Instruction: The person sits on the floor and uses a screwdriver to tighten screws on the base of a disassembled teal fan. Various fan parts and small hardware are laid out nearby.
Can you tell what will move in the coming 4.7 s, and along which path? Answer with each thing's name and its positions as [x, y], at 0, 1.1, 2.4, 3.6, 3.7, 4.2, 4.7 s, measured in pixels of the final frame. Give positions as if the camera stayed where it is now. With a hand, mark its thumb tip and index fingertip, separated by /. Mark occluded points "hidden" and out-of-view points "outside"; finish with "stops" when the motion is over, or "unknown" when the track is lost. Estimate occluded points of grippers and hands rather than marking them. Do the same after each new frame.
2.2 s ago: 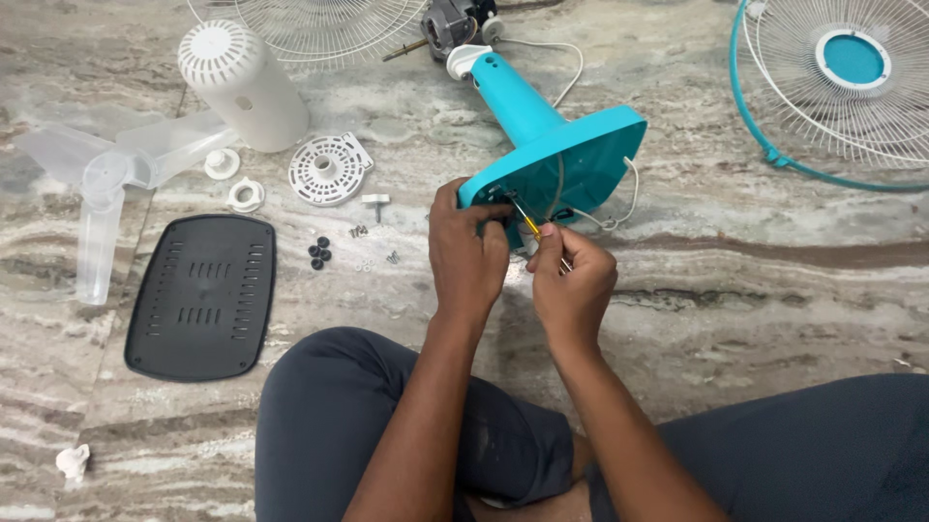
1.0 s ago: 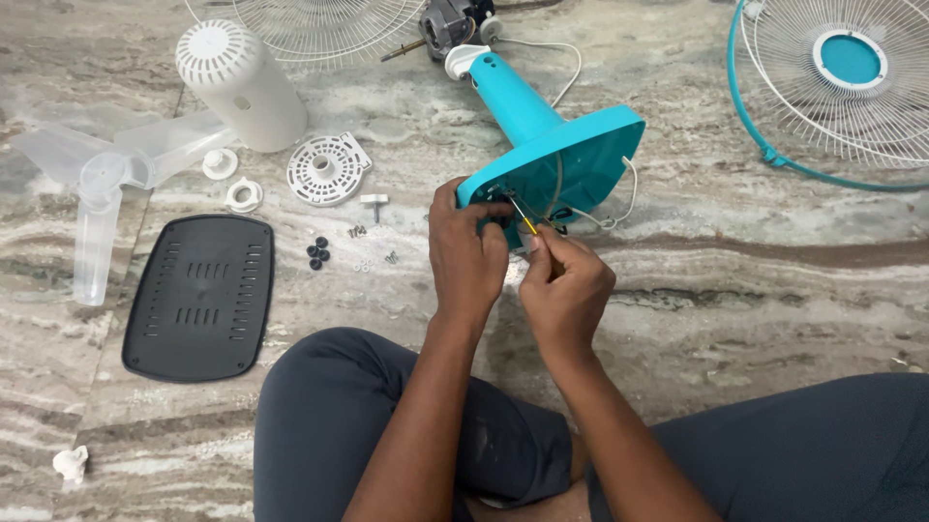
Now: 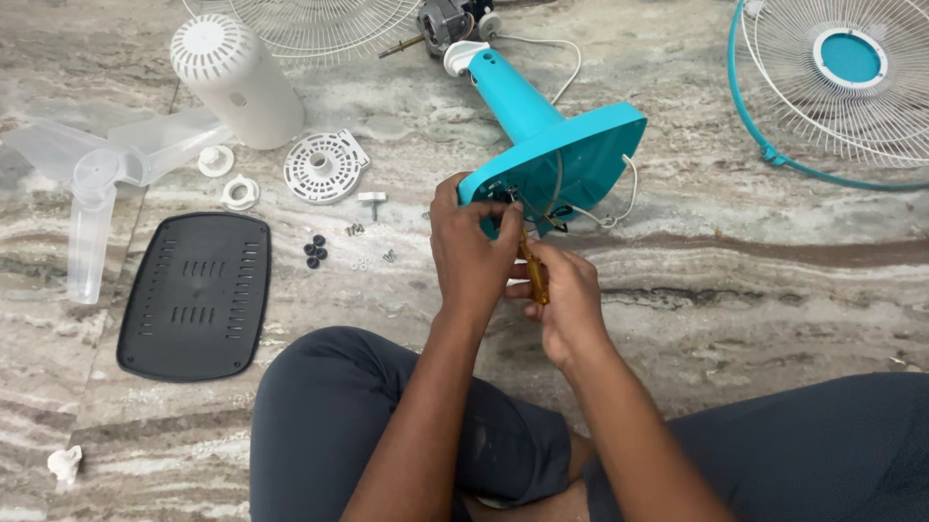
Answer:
yellow-handled screwdriver: [530, 258] [539, 246] [545, 236] [535, 240] [538, 242] [540, 237] [543, 245]
left hand: [518, 211]/[507, 216] [509, 222]/[510, 215] [506, 229]/[515, 216] [511, 215]/[511, 213] [511, 215]/[512, 211] [507, 218]/[512, 209] [503, 220]/[510, 207]
right hand: [535, 243]/[520, 254] [530, 246]/[540, 235] [543, 241]/[551, 238] [530, 252]/[534, 243] [531, 247]/[536, 237] [553, 235]/[549, 224] [533, 252]/[559, 221]

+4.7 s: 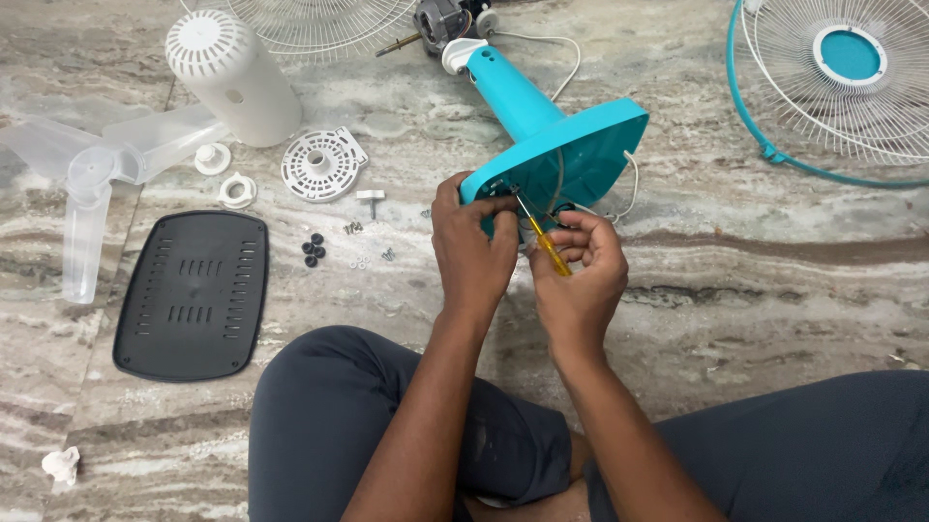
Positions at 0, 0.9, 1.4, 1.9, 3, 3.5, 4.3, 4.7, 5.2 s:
yellow-handled screwdriver: [544, 241] [564, 220] [553, 193] [552, 194] [559, 195] [561, 219] [513, 264] [488, 275] [488, 274]
left hand: [505, 216]/[511, 203] [490, 233]/[509, 220] [487, 232]/[499, 232] [486, 233]/[504, 230] [484, 232]/[500, 231] [482, 245]/[491, 233] [399, 226]/[406, 208] [404, 245]/[406, 238] [397, 244]/[402, 239]
right hand: [534, 248]/[561, 217] [523, 217]/[530, 217] [513, 190]/[520, 196] [518, 184]/[525, 213] [515, 197]/[522, 195] [522, 225]/[522, 225] [485, 275]/[488, 267] [466, 290]/[472, 282] [465, 288]/[471, 282]

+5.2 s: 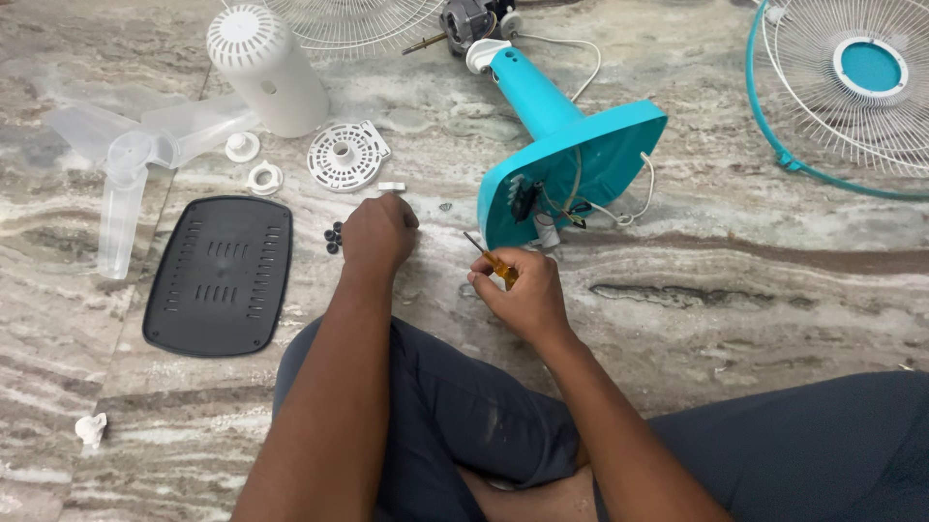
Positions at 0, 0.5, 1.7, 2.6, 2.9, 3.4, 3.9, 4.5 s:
yellow-handled screwdriver: [495, 261] [495, 259] [485, 264] [559, 228] [595, 203] [585, 192] [604, 176] [594, 174]
small metal screw: [444, 207] [444, 207] [443, 204] [490, 206] [553, 218] [543, 206] hidden hidden
left hand: [407, 232]/[412, 227] [403, 234]/[403, 235] [443, 207]/[437, 201] [485, 209]/[483, 195] [545, 230]/[546, 220] [538, 208]/[516, 203] [541, 204]/[520, 201] [525, 195]/[522, 184]
right hand: [473, 274]/[478, 269] [474, 274]/[479, 268] [467, 277]/[473, 272] [525, 238]/[530, 236] [565, 208]/[557, 221] [553, 203]/[554, 202] [563, 178]/[564, 176] [547, 181]/[550, 175]

